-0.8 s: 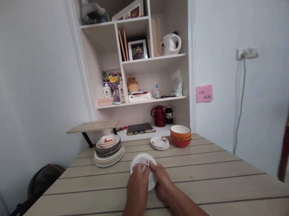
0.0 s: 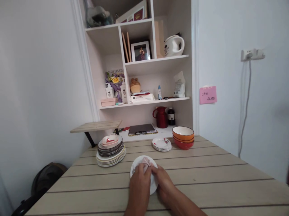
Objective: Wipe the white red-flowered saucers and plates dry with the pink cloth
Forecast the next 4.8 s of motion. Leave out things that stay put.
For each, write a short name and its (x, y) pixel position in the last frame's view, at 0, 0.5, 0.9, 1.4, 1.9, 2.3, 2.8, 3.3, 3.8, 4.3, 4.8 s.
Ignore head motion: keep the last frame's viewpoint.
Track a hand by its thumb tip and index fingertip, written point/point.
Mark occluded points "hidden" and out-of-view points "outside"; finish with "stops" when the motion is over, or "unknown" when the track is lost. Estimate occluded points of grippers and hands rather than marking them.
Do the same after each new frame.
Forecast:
white red-flowered saucer: (144, 173) (147, 175) (145, 176) (145, 170) (147, 171) (148, 171) (146, 170) (148, 168) (150, 166) (150, 169) (156, 161)
pink cloth: (145, 163) (138, 162) (133, 160) (149, 163) (156, 167) (139, 159) (147, 161) (155, 169) (127, 163) (136, 173) (148, 182)
left hand: (146, 174)/(151, 167) (140, 172)/(142, 164) (135, 167)/(136, 160) (149, 174)/(154, 167) (157, 182)/(163, 175) (143, 170)/(145, 162) (147, 173)/(152, 166) (156, 182)/(162, 173) (128, 162)/(125, 154) (139, 164)/(139, 159) (149, 169)/(150, 172)

